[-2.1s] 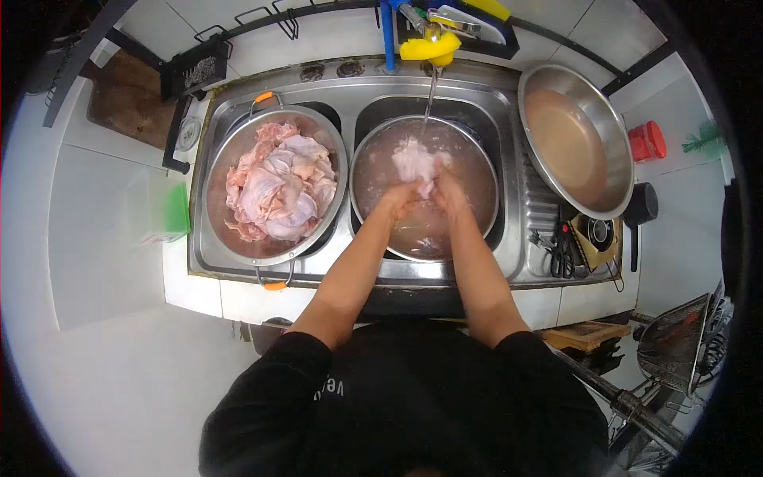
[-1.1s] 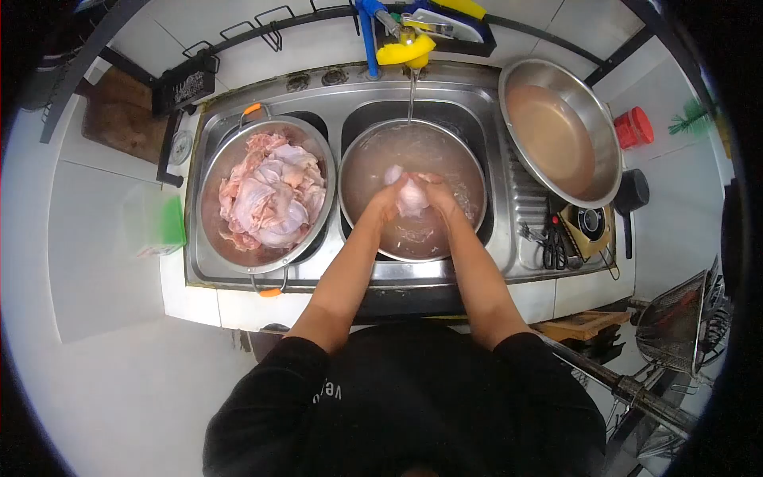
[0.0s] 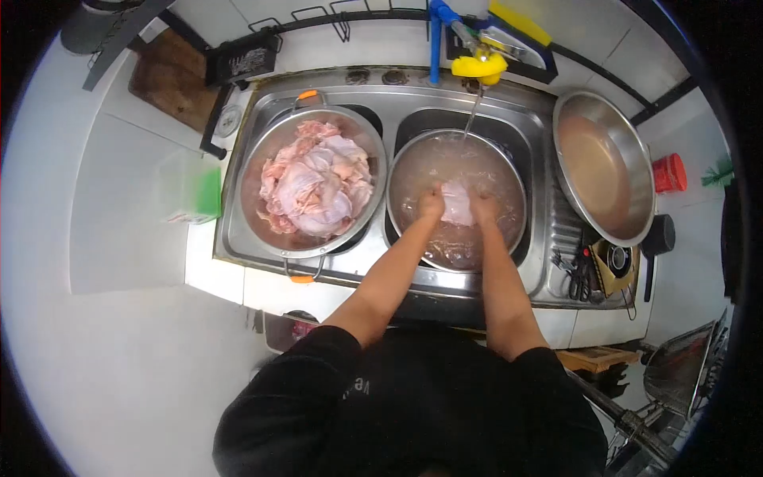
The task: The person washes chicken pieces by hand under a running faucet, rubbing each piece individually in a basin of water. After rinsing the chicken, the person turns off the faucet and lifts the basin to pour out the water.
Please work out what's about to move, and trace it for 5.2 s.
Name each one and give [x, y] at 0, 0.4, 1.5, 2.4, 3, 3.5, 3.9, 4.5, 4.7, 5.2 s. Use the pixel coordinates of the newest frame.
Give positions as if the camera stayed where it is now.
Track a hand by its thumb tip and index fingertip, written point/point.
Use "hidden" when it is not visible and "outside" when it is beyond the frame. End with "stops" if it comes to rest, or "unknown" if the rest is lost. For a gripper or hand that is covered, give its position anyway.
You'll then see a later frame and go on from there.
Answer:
raw chicken piece: [455, 202] [452, 184] [316, 199] stops
left hand: [445, 187]/[431, 180] [435, 166]/[446, 169] [456, 185]/[457, 188] [446, 176]/[445, 184] [438, 177]/[442, 184] [449, 183]/[453, 190] [443, 180]/[447, 184] [446, 178]/[459, 185] [456, 181]/[470, 191] [452, 188]/[456, 191]
right hand: [465, 192]/[474, 195] [471, 179]/[472, 170] [468, 198]/[467, 194] [451, 192]/[458, 176] [478, 189]/[471, 192] [464, 176]/[470, 179] [462, 181]/[465, 182] [475, 178]/[476, 175] [461, 186]/[459, 184] [470, 178]/[468, 182]

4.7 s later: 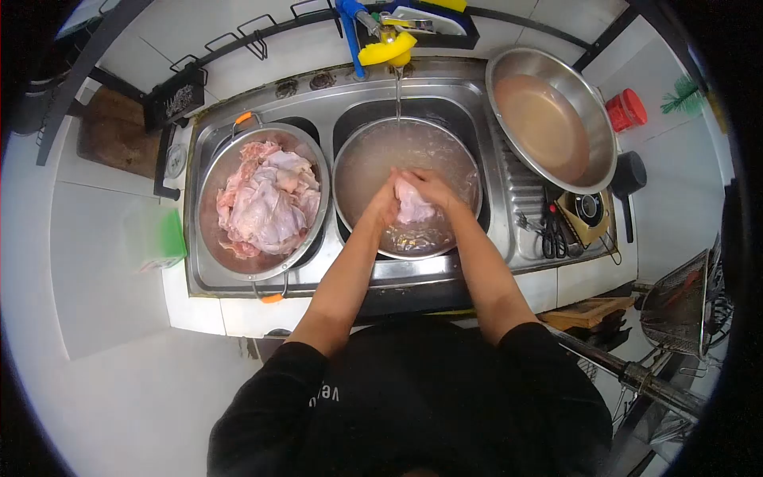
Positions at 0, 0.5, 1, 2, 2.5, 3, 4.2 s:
raw chicken piece: [411, 200] [410, 198] [422, 181] [402, 180] [409, 190] [408, 188] [400, 194]
left hand: [400, 168]/[417, 174] [400, 176]/[404, 177] [408, 170]/[408, 172] [398, 173]/[408, 168] [407, 177]/[412, 168] [401, 170]/[410, 170] [383, 164]/[385, 171]
right hand: [407, 172]/[405, 170] [415, 162]/[416, 166] [424, 176]/[430, 165] [409, 190]/[406, 183] [412, 172]/[413, 157] [415, 177]/[414, 168] [388, 172]/[399, 161]

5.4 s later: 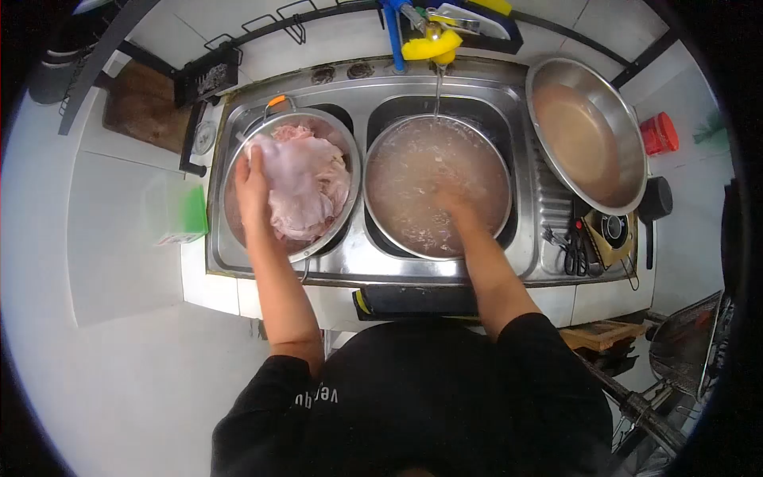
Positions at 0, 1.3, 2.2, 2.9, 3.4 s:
raw chicken piece: [284, 163] [293, 188] stops
left hand: [257, 143]/[262, 146] [485, 28]/[465, 14] [384, 230]/[372, 221] [384, 212]/[373, 213] [382, 204]/[373, 202]
right hand: [426, 196]/[437, 182] [324, 192]/[320, 171] [488, 129]/[485, 126] [480, 128]/[482, 128] [477, 133]/[476, 131]

